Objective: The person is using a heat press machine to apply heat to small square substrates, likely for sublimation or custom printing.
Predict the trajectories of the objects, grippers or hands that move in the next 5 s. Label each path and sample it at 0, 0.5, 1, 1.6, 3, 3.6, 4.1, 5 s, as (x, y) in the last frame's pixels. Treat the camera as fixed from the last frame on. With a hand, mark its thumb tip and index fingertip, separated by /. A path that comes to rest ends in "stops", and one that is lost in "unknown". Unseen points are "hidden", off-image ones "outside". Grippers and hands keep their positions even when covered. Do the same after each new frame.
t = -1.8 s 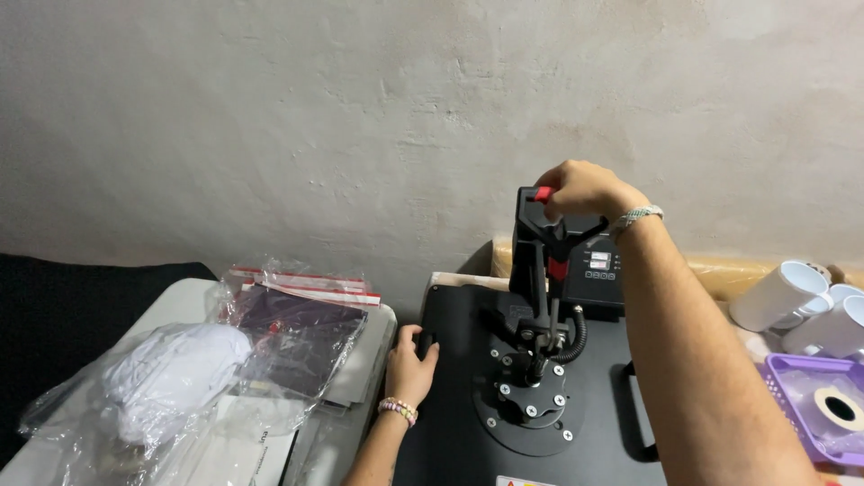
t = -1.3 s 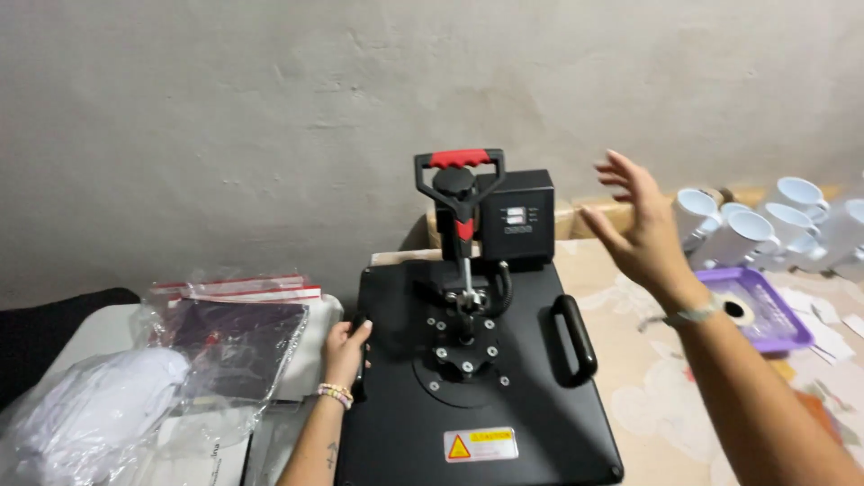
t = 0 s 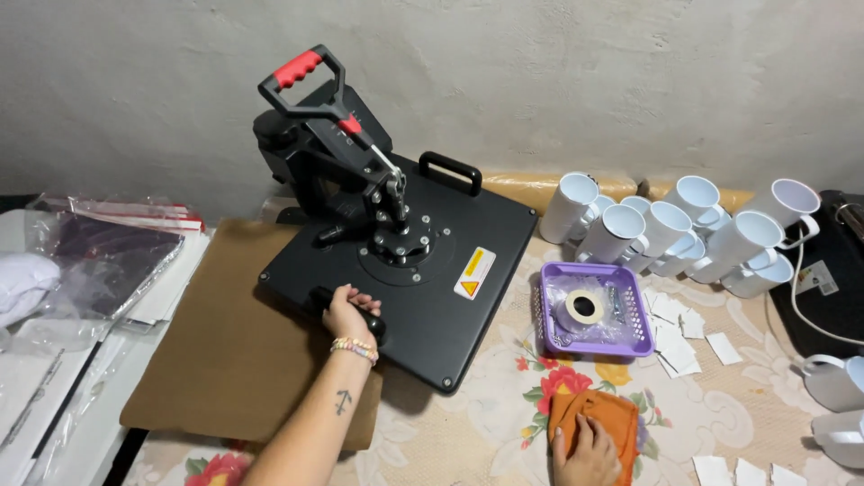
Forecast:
black swing-away heat press: (397, 243) (418, 212) (414, 217) stops
brown teflon sheet: (236, 337) (236, 337) (236, 337) (210, 344) (249, 373) (454, 472) outside (303, 459)
left hand: (350, 289)/(355, 294) (390, 252)/(404, 264) (364, 377)/(359, 356) (123, 441)/(156, 401) (142, 427)/(152, 417) outside outside (262, 328)/(263, 319)
right hand: (561, 428)/(583, 412) (564, 426)/(584, 413) (566, 419)/(585, 404) (394, 419)/(386, 395) (432, 421)/(437, 411) outside outside (241, 409)/(239, 392)

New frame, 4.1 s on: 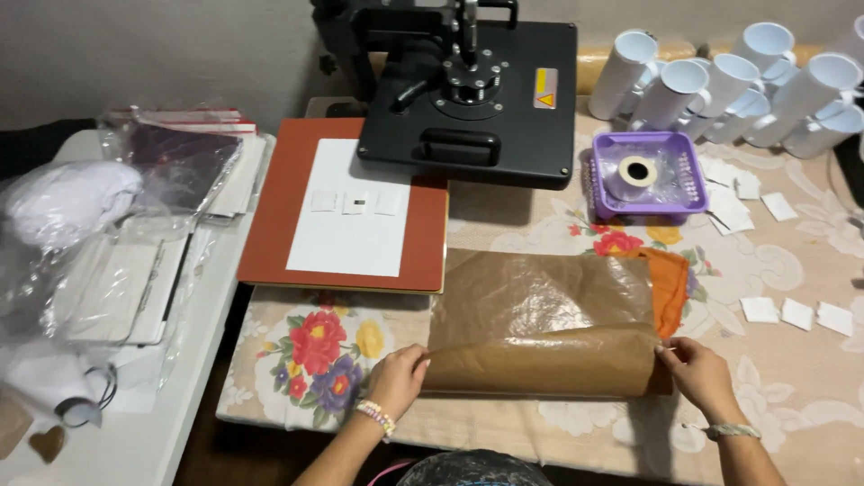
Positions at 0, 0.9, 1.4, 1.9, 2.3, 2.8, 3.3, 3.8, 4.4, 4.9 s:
small white square with green tape: (355, 203) (355, 203) (355, 203) (356, 202) (361, 209) (357, 270) (350, 288) (362, 313) (695, 341) (806, 341)
small white square blank: (324, 201) (331, 206) (338, 208) (334, 224) (329, 226) (312, 214) stops
left hand: (427, 365)/(429, 359) (330, 208)/(330, 200) (340, 214)/(344, 193) (336, 216)/(341, 211) (337, 210)/(343, 211) (319, 322)/(325, 330) (342, 311)/(349, 309) (352, 323)/(357, 325) (502, 384)/(506, 383) (507, 376)/(511, 375)
right hand: (658, 348)/(663, 351) (329, 261)/(325, 249) (357, 228)/(358, 222) (358, 205)/(358, 191) (359, 204)/(363, 197) (350, 254)/(359, 255) (346, 274)/(352, 271) (364, 301)/(374, 305) (707, 351)/(703, 359) (815, 369)/(824, 371)

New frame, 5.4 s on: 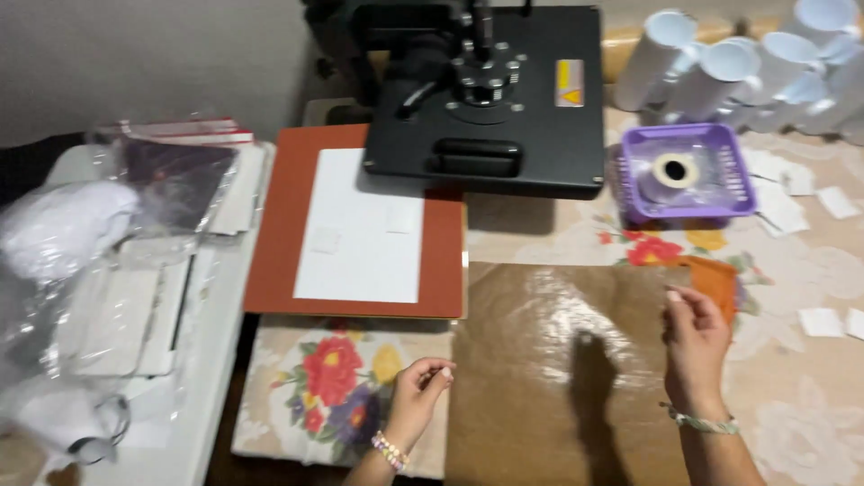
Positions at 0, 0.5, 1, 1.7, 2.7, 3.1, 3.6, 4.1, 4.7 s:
small white square blank: (325, 240) (322, 242) (328, 245) (315, 319) (806, 350) (821, 350) (855, 358) stops
small white square blank: (401, 219) (401, 219) (401, 219) (401, 219) (401, 219) (401, 219) (401, 219) (398, 221) (361, 304)
left hand: (448, 370)/(453, 367) (331, 365)/(343, 365) (324, 355)/(334, 351) (326, 333)/(328, 341) (533, 391)/(541, 388) (525, 420)/(531, 417) (478, 398)/(486, 398) (357, 367)/(368, 365) (354, 355)/(366, 354)
right hand: (674, 298)/(673, 292) (326, 227)/(332, 226) (333, 238)/(342, 233) (320, 312)/(327, 308) (809, 366)/(804, 372) (827, 361)/(827, 375) outside (384, 238)/(388, 207) (359, 332)/(360, 292)

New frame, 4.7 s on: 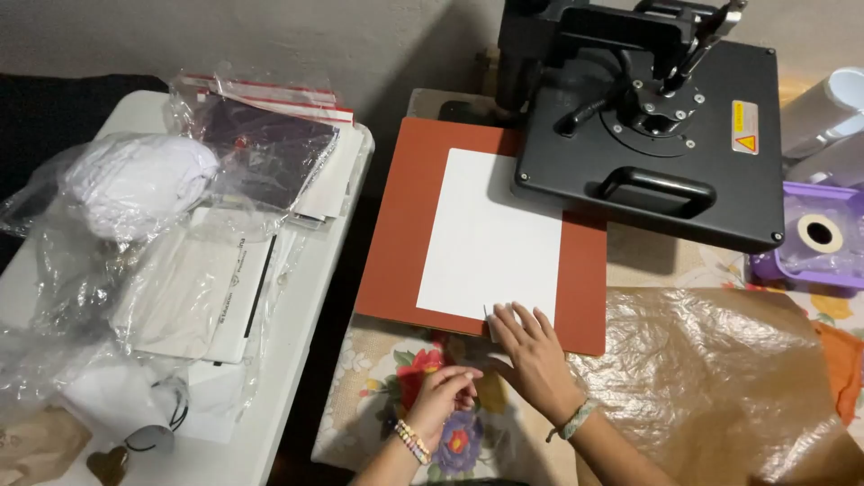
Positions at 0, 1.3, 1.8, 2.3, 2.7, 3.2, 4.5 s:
small white square blank: (494, 324) outside outside stops
right hand: (484, 353)/(491, 310) outside outside outside outside outside outside

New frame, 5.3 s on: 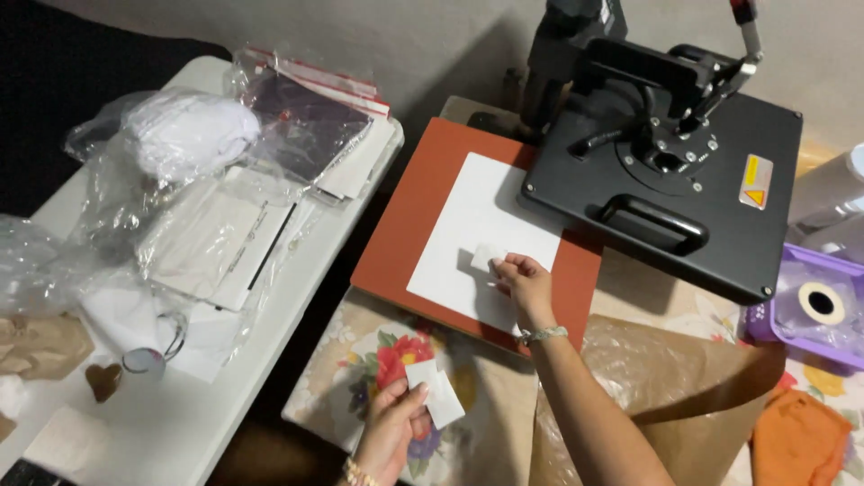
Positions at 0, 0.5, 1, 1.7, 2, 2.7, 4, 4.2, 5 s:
brown teflon sheet: (655, 405) (655, 405) (655, 405) (655, 405) (655, 405) (655, 405) (655, 405) (655, 405) (678, 462)
small white square blank: (487, 259) (464, 235) stops
small white square blank: (443, 402) (399, 338) (442, 296) (502, 254) (498, 248) stops
small white square blank: (423, 377) (383, 313) (425, 266) (407, 275) (413, 292) (528, 266) (527, 255) stops
left hand: (426, 387)/(431, 375) (384, 321)/(394, 314) (434, 271)/(437, 269) (408, 274)/(403, 280) (412, 291)/(415, 290) (492, 291)/(490, 258) outside/(556, 481) outside outside
right hand: (495, 261)/(502, 260) (468, 236)/(483, 231) (446, 302)/(453, 298) (501, 263)/(506, 267) (499, 251)/(503, 262) (529, 276)/(528, 285) outside outside outside

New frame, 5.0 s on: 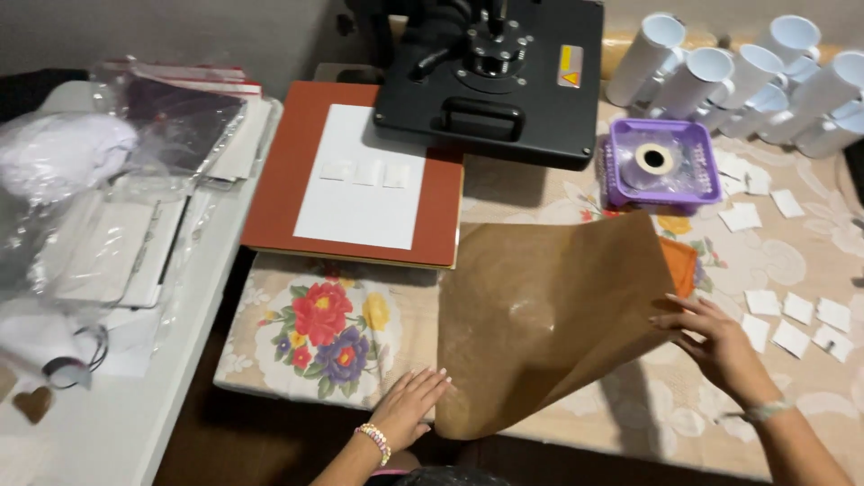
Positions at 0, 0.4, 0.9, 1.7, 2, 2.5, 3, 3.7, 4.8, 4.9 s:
black swing-away heat press: (494, 57) (494, 57) (494, 57) (494, 57) (494, 57) (494, 57) (494, 57) (494, 57) (479, 71) (472, 79)
brown teflon sheet: (547, 311) (524, 311) (368, 275) (369, 228) (373, 236) (359, 184) (352, 171) (352, 175) (346, 181) (341, 179)
left hand: (426, 429)/(449, 382) (372, 381)/(356, 369) (235, 207)/(204, 230) (290, 151)/(279, 162) (279, 146)/(264, 157) (288, 96)/(280, 103) (316, 192)/(306, 154) (300, 234)/(290, 196) (479, 146)/(470, 131) (457, 152)/(448, 142)
right hand: (666, 333)/(652, 323) (657, 345)/(657, 330) (500, 265)/(496, 264) (484, 327)/(491, 318) unknown

